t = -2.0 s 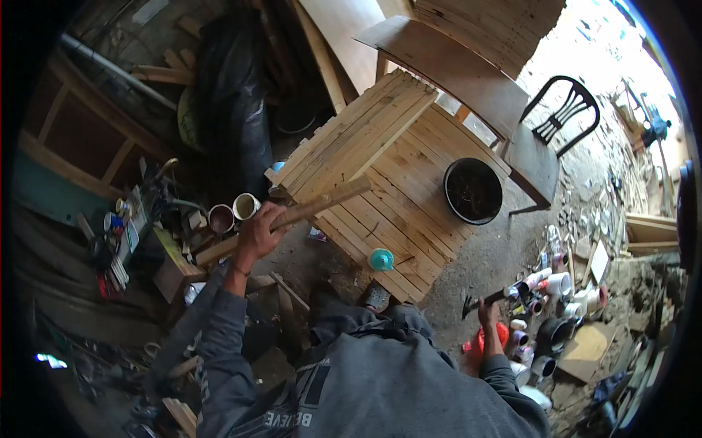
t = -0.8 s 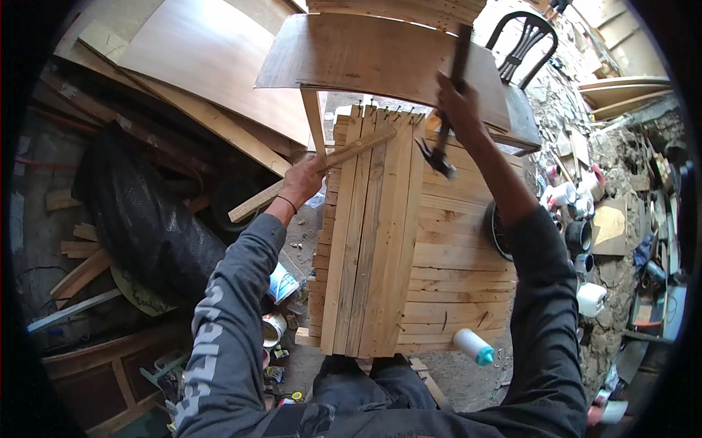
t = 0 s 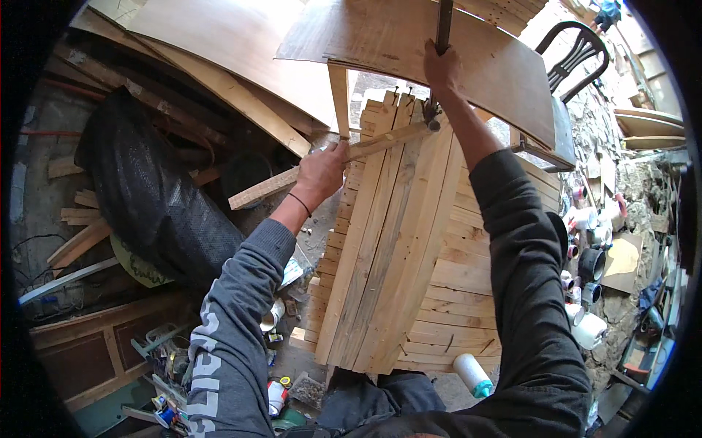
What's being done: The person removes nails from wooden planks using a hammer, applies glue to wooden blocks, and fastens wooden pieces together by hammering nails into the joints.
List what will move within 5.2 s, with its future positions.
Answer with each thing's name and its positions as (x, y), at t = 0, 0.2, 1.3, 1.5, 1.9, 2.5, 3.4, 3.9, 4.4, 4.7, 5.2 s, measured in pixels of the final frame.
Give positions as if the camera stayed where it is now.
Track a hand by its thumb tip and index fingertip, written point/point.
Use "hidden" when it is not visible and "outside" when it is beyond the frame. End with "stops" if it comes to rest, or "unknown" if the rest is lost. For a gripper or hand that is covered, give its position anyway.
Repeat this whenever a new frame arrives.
claw hammer: (440, 66) (450, 66) (458, 67) (459, 82) (457, 70) (591, 139) outside (410, 399) (410, 386) (417, 394) (404, 378)
thin wooden stick: (329, 162) (339, 159) (339, 153) (336, 155) (337, 153) (373, 173) (408, 177) stops
small metal nail: hidden hidden hidden hidden hidden hidden hidden (385, 300) (384, 303) (392, 317) (395, 318)
left hand: (348, 163)/(348, 146) (366, 159)/(366, 140) (374, 152)/(372, 131) (368, 154)/(366, 131) (368, 155)/(366, 134) (410, 182)/(409, 164) (400, 367)/(408, 362) (391, 303)/(391, 298) (391, 306)/(392, 301) (394, 320)/(397, 314) (393, 322)/(396, 314)
right hand: (428, 42)/(436, 54) (436, 38)/(442, 50) (454, 14)/(459, 26) (458, 32)/(461, 43) (457, 20)/(461, 30) (638, 93)/(634, 106) (478, 432)/(472, 435) (413, 422)/(417, 407) (392, 406)/(391, 407) (392, 416)/(403, 412) (389, 403)/(399, 397)

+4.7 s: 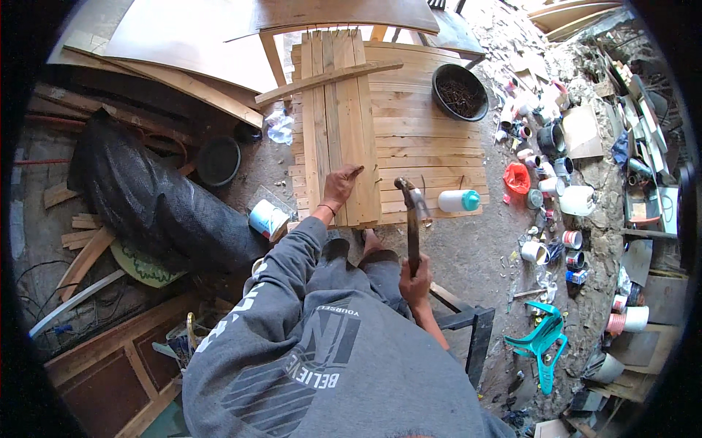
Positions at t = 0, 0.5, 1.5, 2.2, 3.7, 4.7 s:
claw hammer: (412, 224) (394, 214) (416, 159) (366, 3) (331, 13) (347, 1)
thin wooden stick: (328, 78) (328, 78) (329, 82) (282, 91) (295, 93) (306, 87)
left hand: (360, 171)/(362, 167) (360, 172)/(361, 168) (334, 100)/(328, 82) (293, 88)/(285, 84) (300, 97)/(291, 93) (302, 99)/(291, 95)
right hand: (405, 260)/(412, 254) (394, 247)/(400, 238) (423, 183)/(416, 179) outside outside outside

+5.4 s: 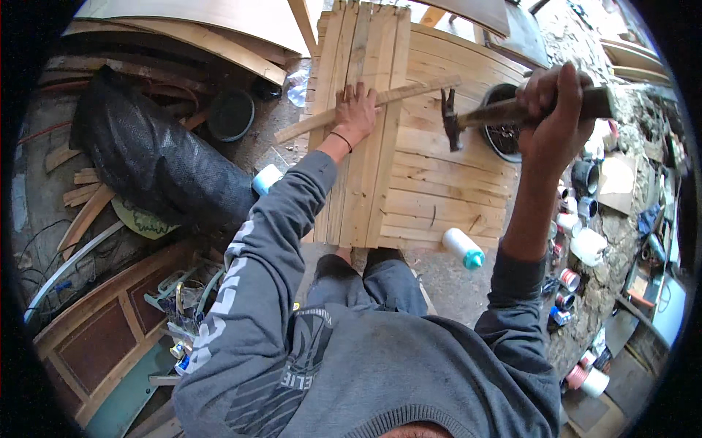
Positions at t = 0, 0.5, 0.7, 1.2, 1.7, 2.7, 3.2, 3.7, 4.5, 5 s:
claw hammer: (510, 109) (440, 321) (438, 291) (403, 271) (405, 271) (374, 258) (402, 264) (421, 221) stops
small metal nail: hidden hidden (351, 208) (358, 187) (367, 200) (366, 200) (369, 196) hidden hidden hidden
left hand: (386, 112)/(379, 92) (384, 251)/(389, 252) (358, 214)/(361, 213) (361, 193)/(363, 188) (365, 202)/(368, 197) (364, 202)/(369, 196) (363, 208)/(365, 199) (348, 240)/(349, 228) (461, 246)/(450, 233) (554, 260)/(544, 250)
right hand: (570, 71)/(563, 95) (474, 273)/(469, 281) (469, 280)/(466, 280) (408, 278)/(400, 271) (390, 286)/(398, 284) (374, 276)/(382, 270) (387, 278)/(397, 271) (397, 258)/(410, 248) (496, 293)/(493, 291) (503, 297)/(499, 295)

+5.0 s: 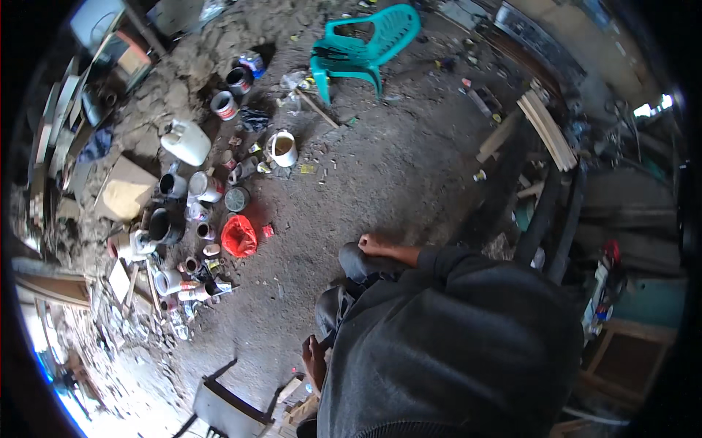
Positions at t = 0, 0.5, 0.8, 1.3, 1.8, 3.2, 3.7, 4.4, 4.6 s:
pair of long wooden planks with nails: outside outside outside outside (402, 433) outside (426, 436) (529, 171) (545, 163)
left hand: (312, 336)/(315, 333) (156, 368)/(148, 308) outside (459, 407)/(454, 407) (446, 401)/(451, 390) outside (435, 427)/outside (499, 164)/(521, 151) (526, 157)/(542, 148)
right hand: (361, 243)/(362, 243) (330, 216)/(332, 215) (291, 227)/(291, 225) (303, 299)/(303, 296) (279, 324)/(279, 317) outside outside (472, 243)/(476, 241) (486, 241)/(489, 242)

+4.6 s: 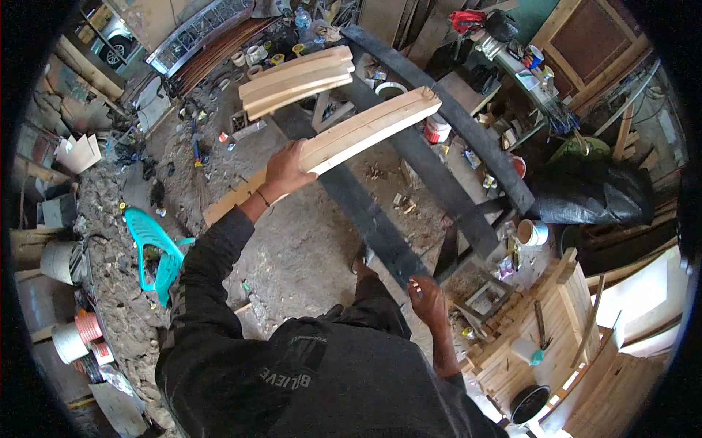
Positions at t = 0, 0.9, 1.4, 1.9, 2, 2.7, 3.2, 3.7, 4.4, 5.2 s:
white glue bottle with teal cap: (526, 351) (526, 351) (526, 351) (526, 351) (526, 351) (517, 345) (552, 359) (548, 286) (534, 275) (526, 282)
pair of long wooden planks with nails: (329, 151) (330, 120) stops
pair of short wooden blocks: (299, 91) (300, 94) (298, 89) (400, 163) (407, 226) (420, 261) (419, 255) (431, 272) (432, 271) (430, 278)
left hand: (314, 176)/(306, 141) (308, 102)/(316, 77) (303, 91)/(314, 75) (370, 167)/(407, 149) (394, 228)/(425, 216) (421, 277)/(432, 254) (418, 286)/(434, 251) (430, 300)/(447, 258) (430, 298)/(444, 258) (425, 303)/(445, 262)
right hand: (412, 285)/(413, 278) (379, 186)/(386, 185) (385, 196)/(395, 195) (476, 314)/(486, 311) (491, 321)/(503, 313) (507, 354)/(518, 351) (552, 374)/(555, 349) (527, 304)/(559, 274) (508, 274)/(545, 257) (495, 279)/(532, 262)

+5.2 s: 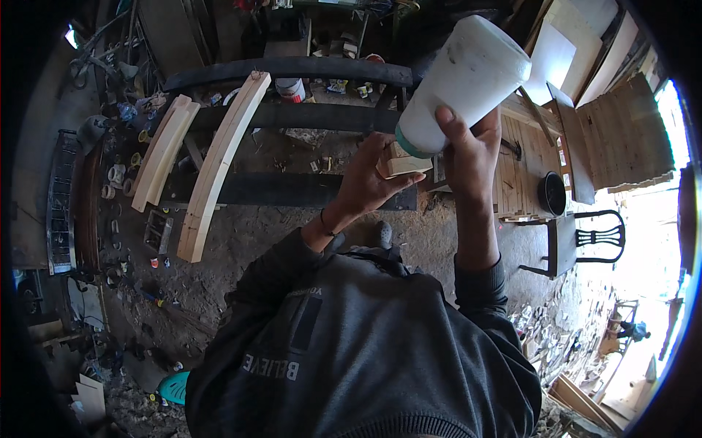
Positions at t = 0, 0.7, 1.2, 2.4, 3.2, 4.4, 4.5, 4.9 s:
white glue bottle with teal cap: (461, 88) (480, 90) (465, 87) (471, 84) (460, 87) (504, 110) (519, 114) (488, 173)
pair of short wooden blocks: (404, 162) (406, 159) (413, 157) (410, 152) (409, 154) (403, 152) (403, 151) (363, 153)
left hand: (418, 180)/(401, 144) (413, 177)/(406, 142) (423, 174)/(416, 146) (422, 169)/(412, 140) (422, 168)/(409, 139) (418, 169)/(409, 138) (415, 167)/(407, 137) (381, 172)/(374, 148)
right hand: (443, 105)/(452, 82) (459, 104)/(470, 75) (448, 91)/(458, 71) (449, 85)/(465, 65) (443, 82)/(454, 67) (489, 106)/(495, 94) (498, 112)/(505, 100) (486, 169)/(476, 170)

